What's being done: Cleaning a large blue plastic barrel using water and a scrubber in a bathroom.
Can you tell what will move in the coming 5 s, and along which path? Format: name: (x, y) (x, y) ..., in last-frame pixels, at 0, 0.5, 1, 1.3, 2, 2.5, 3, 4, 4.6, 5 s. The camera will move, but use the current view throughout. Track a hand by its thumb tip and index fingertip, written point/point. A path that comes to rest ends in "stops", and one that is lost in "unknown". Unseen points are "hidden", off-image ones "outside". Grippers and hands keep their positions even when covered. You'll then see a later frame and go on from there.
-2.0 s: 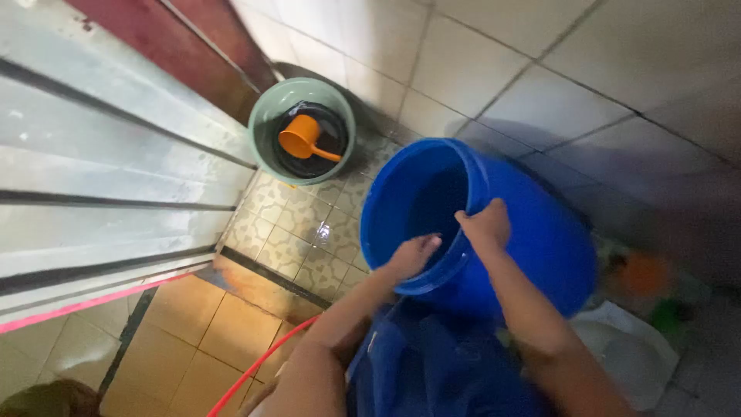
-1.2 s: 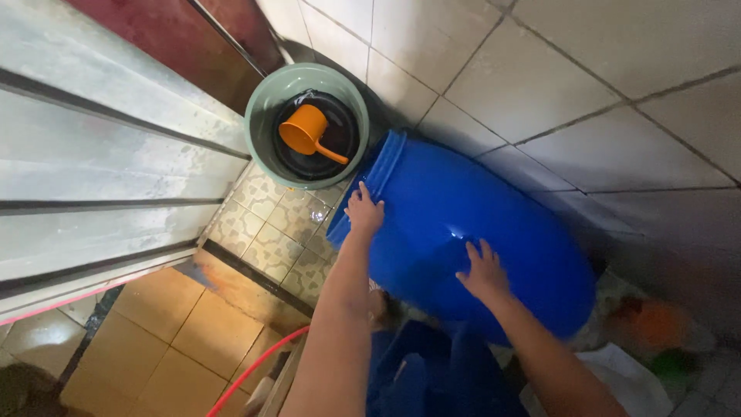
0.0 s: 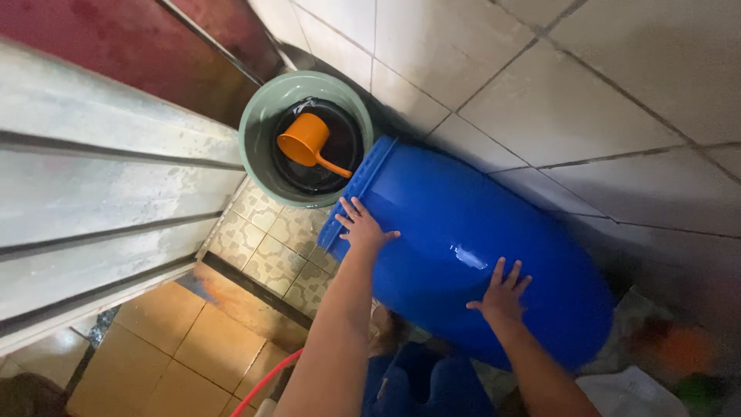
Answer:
large blue plastic barrel: (469, 253) (480, 251) (488, 252) (482, 253) (487, 261) (497, 284) (489, 288) (464, 284) (460, 281) (469, 268)
left hand: (399, 235)/(350, 197) (402, 231)/(353, 190) (404, 230)/(353, 188) (398, 233)/(347, 192) (395, 233)/(344, 191) (365, 202)/(357, 188) (358, 218)/(360, 222) (352, 220)/(351, 235) (353, 215)/(354, 227) (348, 219)/(356, 232)
right hand: (465, 303)/(505, 256) (471, 304)/(511, 254) (474, 303)/(513, 252) (473, 305)/(508, 253) (472, 305)/(511, 252) (430, 244)/(481, 235) (432, 259)/(481, 246) (355, 231)/(380, 216) (355, 230)/(379, 215) (352, 235)/(374, 215)

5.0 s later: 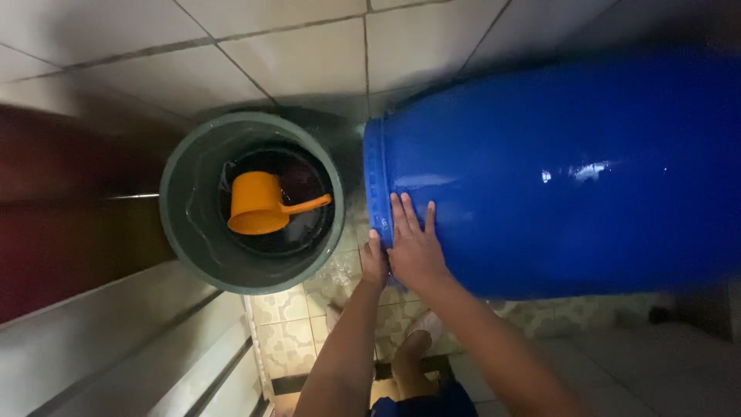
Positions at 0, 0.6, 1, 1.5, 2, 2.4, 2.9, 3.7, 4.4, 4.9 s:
large blue plastic barrel: (562, 180) (613, 197) (568, 214) (583, 203) (576, 190) (642, 187) (641, 194) (735, 198) (740, 189) outside
left hand: (372, 231)/(392, 236) (381, 223)/(392, 225) (418, 217)/(385, 207) (434, 221)/(424, 210) (430, 204)/(404, 194) (552, 131)/(550, 120) outside (543, 180)/(536, 191) (643, 261)/(644, 233) (730, 169)/(716, 164)
right hand: (388, 251)/(394, 209) (405, 261)/(410, 206) outside outside outside (699, 134)/(720, 120) (569, 252)/(604, 204) (558, 307)/(598, 234) (686, 104)/(687, 28) outside

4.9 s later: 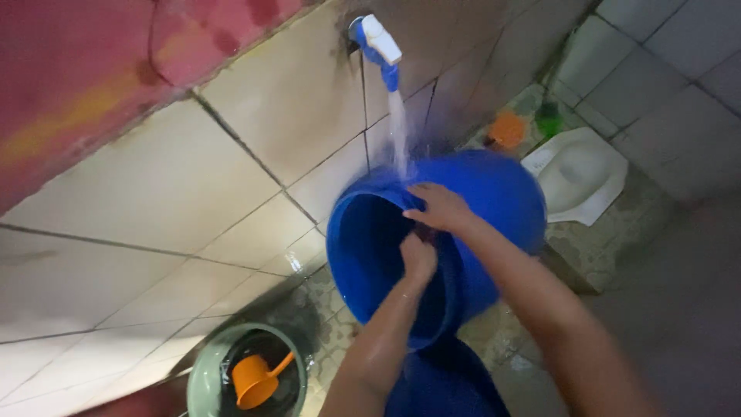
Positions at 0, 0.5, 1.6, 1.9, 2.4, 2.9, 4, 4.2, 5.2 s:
large blue plastic barrel: (433, 241) (456, 246) (458, 235) (456, 230) (447, 227) (448, 233) (451, 249) (436, 266) (497, 212)
left hand: (430, 229)/(430, 227) (386, 218)/(388, 221) (404, 195)/(409, 200) (416, 173)/(402, 162) (453, 242)/(451, 243) (405, 217)/(405, 222) (468, 262)/(461, 260) (496, 253)/(487, 247) (400, 208)/(386, 187)
right hand: (407, 215)/(409, 186) (426, 250)/(420, 219) (443, 242)/(432, 201) (431, 214)/(411, 183) (403, 191)/(385, 175) (438, 276)/(426, 225) (411, 207)/(393, 194) (426, 195)/(403, 184) (446, 181)/(427, 152)

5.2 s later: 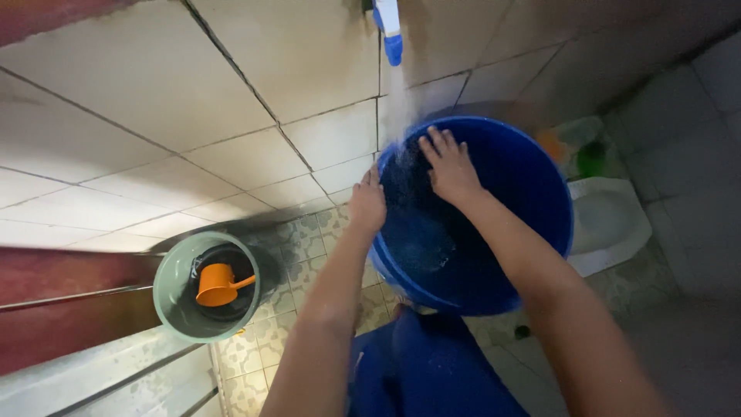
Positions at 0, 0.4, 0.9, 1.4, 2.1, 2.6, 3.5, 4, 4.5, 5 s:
large blue plastic barrel: (470, 217) (452, 221) (442, 237) (456, 255) (418, 262) (422, 259) (432, 248) (428, 246) (422, 245) (427, 240)
left hand: (381, 188)/(374, 163) (359, 227)/(346, 202) (394, 179)/(393, 157) (390, 176)/(392, 169) (321, 241)/(313, 224) (343, 225)/(326, 200) (346, 212)/(330, 186) (333, 236)/(325, 219) (330, 230)/(308, 211) (335, 243)/(324, 218)
right hand: (432, 174)/(422, 139) (396, 175)/(388, 146) (407, 171)/(407, 138) (450, 177)/(465, 147) (380, 176)/(374, 163) (486, 186)/(488, 178) (363, 191)/(354, 182) (412, 150)/(416, 139) (442, 152)/(443, 154) (457, 148)/(459, 150)

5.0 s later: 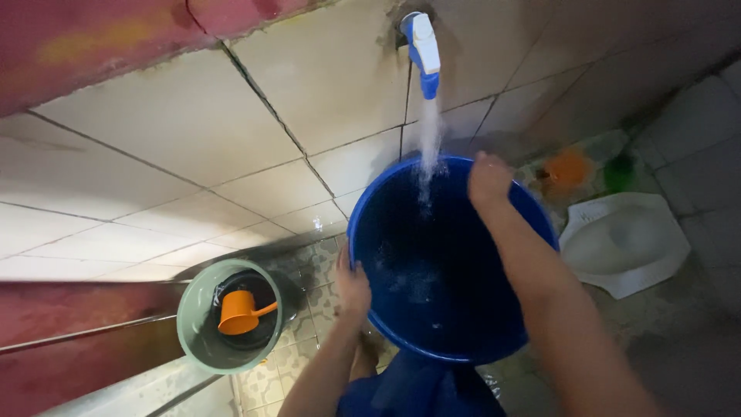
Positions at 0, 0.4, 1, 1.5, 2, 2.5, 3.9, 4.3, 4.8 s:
large blue plastic barrel: (452, 259) (438, 268) (446, 266) (437, 271) (433, 267) (440, 281) (441, 292) (440, 289) (440, 276)
white tap lever handle: (425, 44) (425, 44) (425, 44) (425, 44) (425, 44) (425, 44) (425, 44) (434, 79) (438, 42)
left hand: (358, 263)/(347, 238) (348, 285)/(318, 265) (345, 231)/(344, 211) (339, 267)/(333, 252) (335, 286)/(323, 272) (356, 283)/(333, 261) (365, 243)/(354, 227) (360, 271)/(333, 243) (352, 286)/(324, 263)
right hand: (481, 164)/(483, 165) (381, 193)/(372, 178) (441, 172)/(443, 171) (480, 186)/(478, 176) (421, 182)/(422, 176) (471, 166)/(480, 157) (465, 109)/(463, 124) (434, 93)/(434, 65) (495, 202)/(515, 183)

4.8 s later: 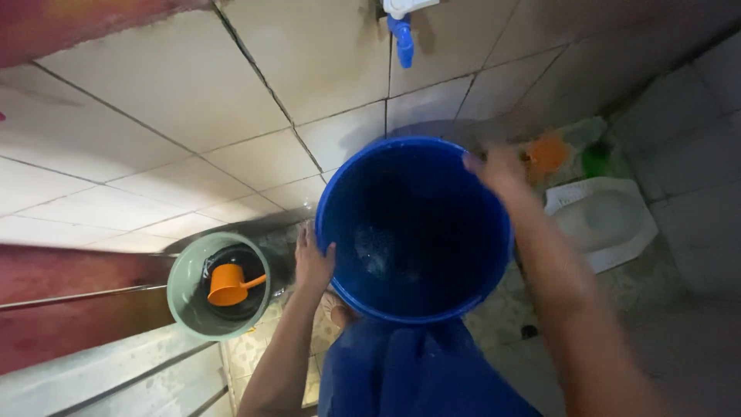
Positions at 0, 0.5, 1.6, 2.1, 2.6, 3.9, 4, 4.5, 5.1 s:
large blue plastic barrel: (415, 229) (415, 231) (416, 225) (420, 242) (404, 231) (445, 246) (445, 253) (437, 246) (376, 250)
left hand: (333, 241)/(306, 220) (335, 256)/(307, 236) (338, 270)/(336, 280) (355, 252)/(329, 240) (319, 226)/(306, 227) (384, 253)/(359, 241) (385, 255)/(361, 238) (345, 264)/(328, 250) (279, 247)/(283, 250)
right hand: (464, 159)/(483, 142) (507, 229)/(513, 219) (498, 219)/(510, 203) (503, 282)/(513, 277) (471, 284)/(490, 274) (520, 295)/(526, 295) (516, 306)/(527, 310) (517, 274)/(528, 264) (433, 304)/(461, 287)

